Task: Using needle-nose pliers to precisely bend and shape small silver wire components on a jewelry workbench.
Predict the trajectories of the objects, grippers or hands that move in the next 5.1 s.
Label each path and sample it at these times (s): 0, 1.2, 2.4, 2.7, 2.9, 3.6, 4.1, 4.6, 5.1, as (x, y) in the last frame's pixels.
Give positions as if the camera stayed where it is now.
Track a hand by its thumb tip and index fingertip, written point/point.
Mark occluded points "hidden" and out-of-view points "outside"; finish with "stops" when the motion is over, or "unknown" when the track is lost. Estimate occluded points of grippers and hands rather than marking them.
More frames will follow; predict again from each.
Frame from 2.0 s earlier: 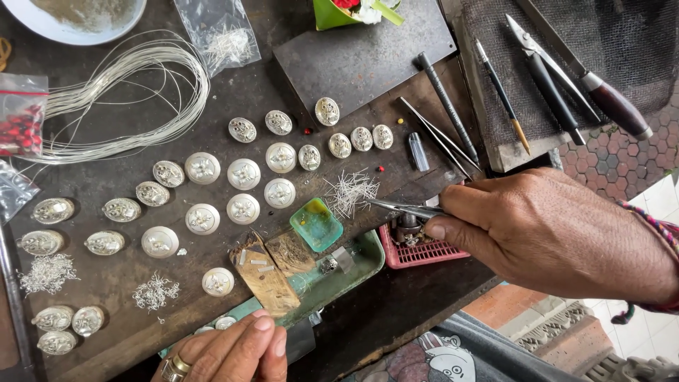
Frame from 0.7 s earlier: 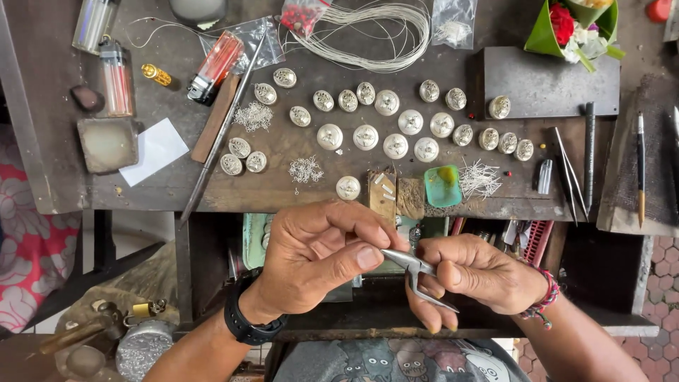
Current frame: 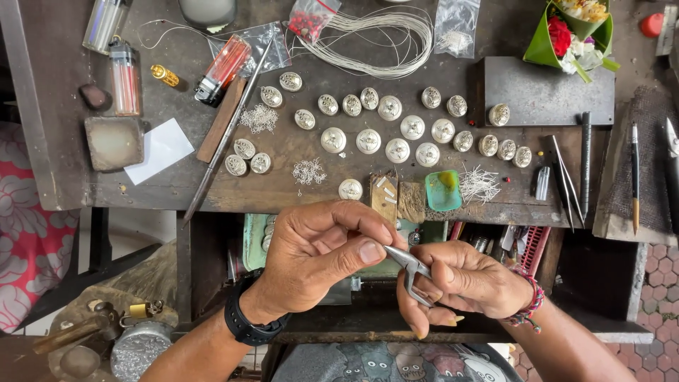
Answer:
steel needle-nose pliers: (415, 266) (408, 259) (412, 264) (406, 261) (403, 259) (417, 265) (413, 253) (410, 254) (427, 256)
left hand: (380, 248)/(387, 241) (375, 253)/(379, 243) (378, 253)/(378, 242) (374, 252)/(371, 244) (372, 254)/(372, 243) (380, 250)/(389, 239) (382, 249)/(386, 238) stops
right hand: (435, 273)/(441, 293) (413, 281)/(421, 264) (421, 283)/(425, 284) (409, 279)/(417, 270) (405, 280)/(415, 265) (430, 282)/(432, 283) (416, 273)/(433, 260) (413, 276)/(427, 258) (444, 272)/(441, 277)

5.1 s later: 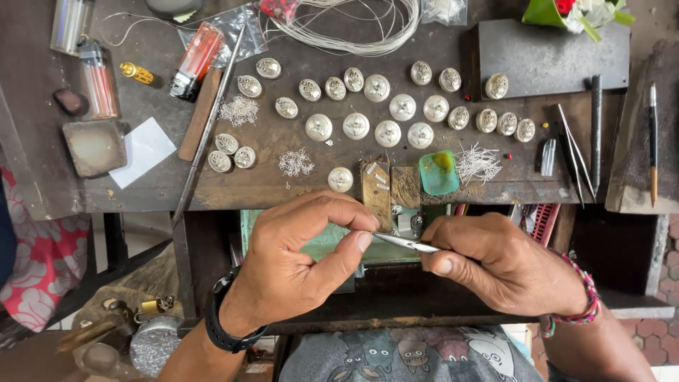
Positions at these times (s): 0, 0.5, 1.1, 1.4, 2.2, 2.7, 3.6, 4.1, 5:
steel needle-nose pliers: (418, 247) (434, 251) (429, 251) (427, 248) (404, 251) (402, 253) (401, 252) (397, 244) (392, 245)
small silver wire piece: (373, 233) (380, 242) (381, 242) (382, 235) (370, 233) (368, 236) (367, 236) (362, 225) (360, 225)
left hand: (365, 231)/(367, 229) (366, 235)/(393, 234) (370, 242)/(388, 235) (375, 238)/(389, 230) (363, 239)/(371, 229) (356, 230)/(374, 230) (356, 231)/(375, 231) (349, 225)/(366, 221) (346, 215)/(362, 222)
right hand: (434, 264)/(434, 268) (453, 266)/(472, 271) (449, 267)/(467, 270) (442, 266)/(449, 266) (412, 270)/(423, 263) (409, 275)/(421, 271) (411, 274)/(420, 267) (406, 264)/(415, 257) (404, 260)/(403, 287)

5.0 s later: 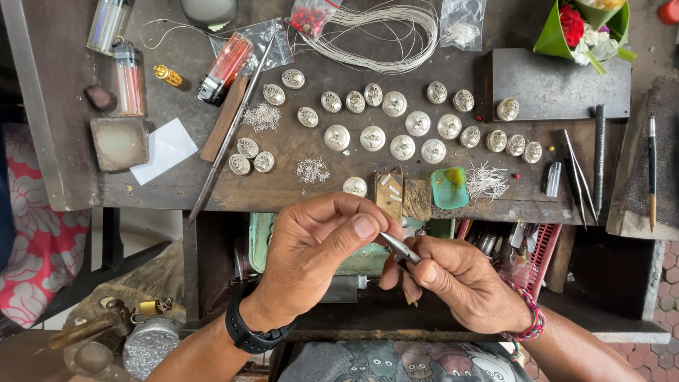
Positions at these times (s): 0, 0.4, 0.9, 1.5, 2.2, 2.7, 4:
steel needle-nose pliers: (408, 254) (415, 259) (419, 261) (416, 263) (404, 269) (401, 272) (401, 260)
left hand: (372, 221)/(386, 228) (372, 230)/(387, 221) (377, 230)/(386, 226) (374, 231)/(381, 230) (372, 239)/(372, 233) (371, 244)/(372, 234) (364, 229)/(372, 234)
right hand: (422, 268)/(416, 295) (435, 272)/(445, 297) (438, 267)/(449, 302) (435, 272)/(450, 301) (419, 288)/(414, 312) (414, 294)/(404, 314) (420, 278)/(400, 299)

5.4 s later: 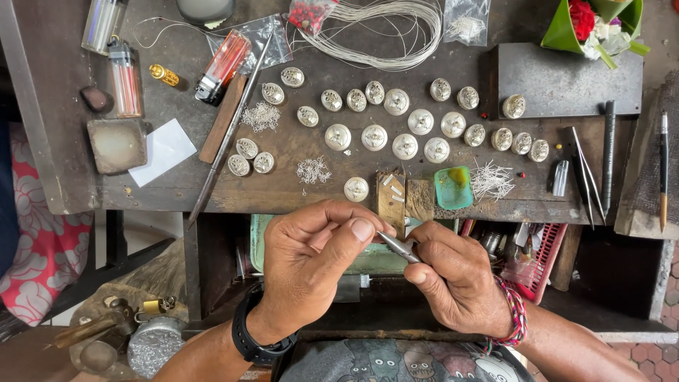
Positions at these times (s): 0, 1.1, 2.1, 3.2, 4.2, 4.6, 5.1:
steel needle-nose pliers: (406, 253) (409, 247) (425, 261) (405, 262) hidden hidden hidden
small silver wire piece: (378, 231) (381, 228) (392, 236) (330, 180) hidden hidden hidden
left hand: (367, 222)/(379, 231) (373, 225)/(382, 227) (397, 237)/(401, 226) (321, 182)/(320, 169) (334, 170)/(328, 165) (343, 170)/(330, 161) (344, 173)/(333, 166)
right hand: (415, 272)/(423, 273) (419, 266)/(425, 257) (441, 276)/(448, 280) (417, 286)/(424, 273) unknown

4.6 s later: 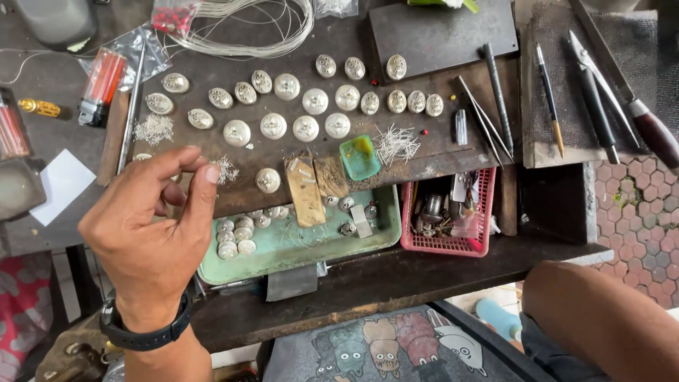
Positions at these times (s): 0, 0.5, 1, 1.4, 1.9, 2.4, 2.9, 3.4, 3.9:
steel needle-nose pliers: hidden hidden hidden (506, 70) (436, 118) (398, 132) (402, 125) (385, 210) (381, 211)
left hand: (208, 161)/(193, 156) (214, 164)/(199, 160) (221, 157)/(207, 152) (266, 201)/(261, 190) (275, 207)/(271, 192) (289, 203)/(282, 189) (294, 203)/(286, 190) (320, 239)/(328, 202) (302, 235)/(310, 232)

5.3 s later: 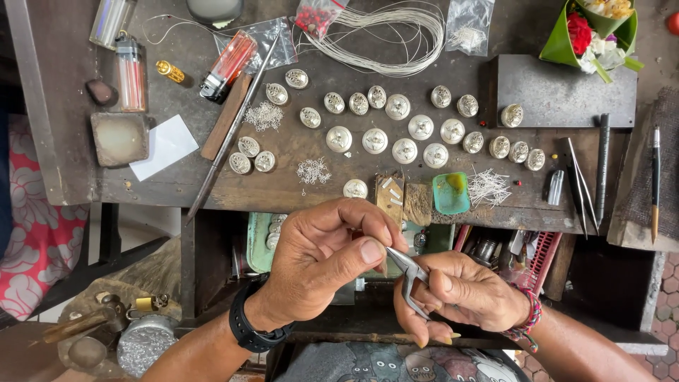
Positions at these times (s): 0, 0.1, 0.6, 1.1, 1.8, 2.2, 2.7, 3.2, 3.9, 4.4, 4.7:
steel needle-nose pliers: (413, 271) (413, 270) (414, 265) (418, 270) (414, 260) (420, 272) (419, 258) (415, 252) (438, 269) (445, 269) (440, 264)
small silver wire piece: hidden hidden hidden (388, 254) (386, 248) (389, 257) (388, 239) (386, 238) (399, 258) (404, 259) (401, 252)
left hand: (379, 247)/(383, 243) (379, 248)/(384, 243) (378, 257)/(381, 252) (380, 253)/(387, 250) (380, 258)/(381, 250) (381, 258)/(386, 254) (386, 244)/(394, 236) (384, 244)/(392, 236) (398, 259)/(403, 251) (396, 259)/(412, 252) (398, 258)/(408, 244)
right hand: (434, 281)/(441, 305) (435, 282)/(442, 307) (417, 288)/(428, 269) (442, 288)/(431, 315) (417, 280)/(430, 265) (438, 291)/(422, 312) (426, 277)/(434, 269) (416, 270)/(435, 254) (463, 284)/(476, 286) (472, 284)/(485, 289) (459, 282)/(463, 282)

